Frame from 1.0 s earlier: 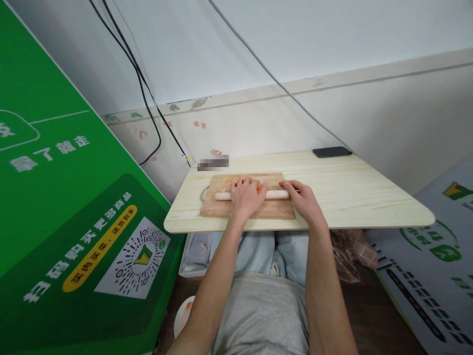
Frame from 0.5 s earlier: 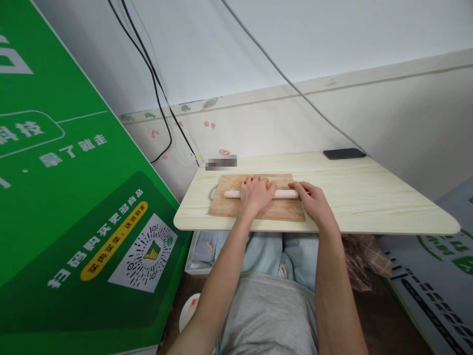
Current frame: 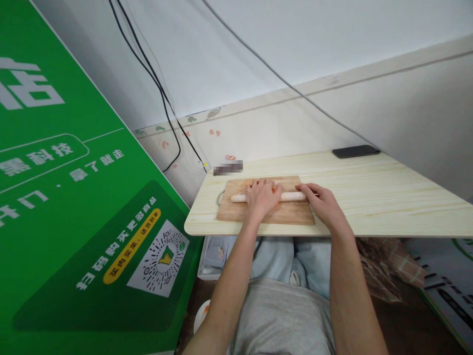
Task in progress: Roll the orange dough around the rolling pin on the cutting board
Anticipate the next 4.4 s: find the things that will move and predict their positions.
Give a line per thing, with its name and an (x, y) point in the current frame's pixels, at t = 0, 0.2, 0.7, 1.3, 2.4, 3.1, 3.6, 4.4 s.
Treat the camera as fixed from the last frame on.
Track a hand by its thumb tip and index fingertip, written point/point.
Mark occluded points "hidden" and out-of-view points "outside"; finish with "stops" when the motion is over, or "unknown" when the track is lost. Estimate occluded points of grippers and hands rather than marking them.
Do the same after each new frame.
wooden rolling pin: (268, 197) (269, 197) (269, 198) (268, 195) (267, 191) (267, 191) (266, 190) (267, 187)
left hand: (279, 183)/(276, 188) (279, 183)/(276, 188) (279, 185)/(275, 190) (278, 180)/(275, 184) (277, 174)/(273, 179) (274, 172)/(271, 179) (273, 172)/(271, 178) (274, 164)/(272, 172)

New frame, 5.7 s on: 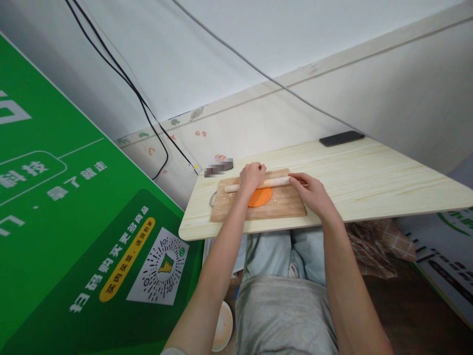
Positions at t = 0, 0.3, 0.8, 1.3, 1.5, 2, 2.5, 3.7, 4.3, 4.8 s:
wooden rolling pin: (257, 184) (258, 186) (257, 188) (259, 193) (259, 197) (259, 202) stops
left hand: (262, 165)/(262, 172) (263, 168)/(263, 173) (266, 171)/(265, 177) (268, 179)/(265, 183) (272, 185)/(267, 188) (272, 194)/(269, 192) (271, 185)/(269, 189) (271, 195)/(268, 192) (271, 186)/(269, 188) (271, 190)/(269, 189)

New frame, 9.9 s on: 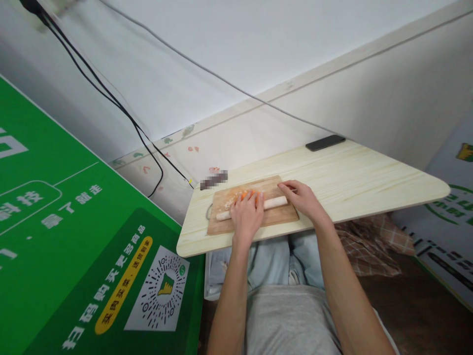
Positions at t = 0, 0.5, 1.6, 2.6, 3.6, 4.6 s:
left hand: (260, 195)/(260, 195) (263, 204)/(261, 199) (262, 195)/(262, 195) stops

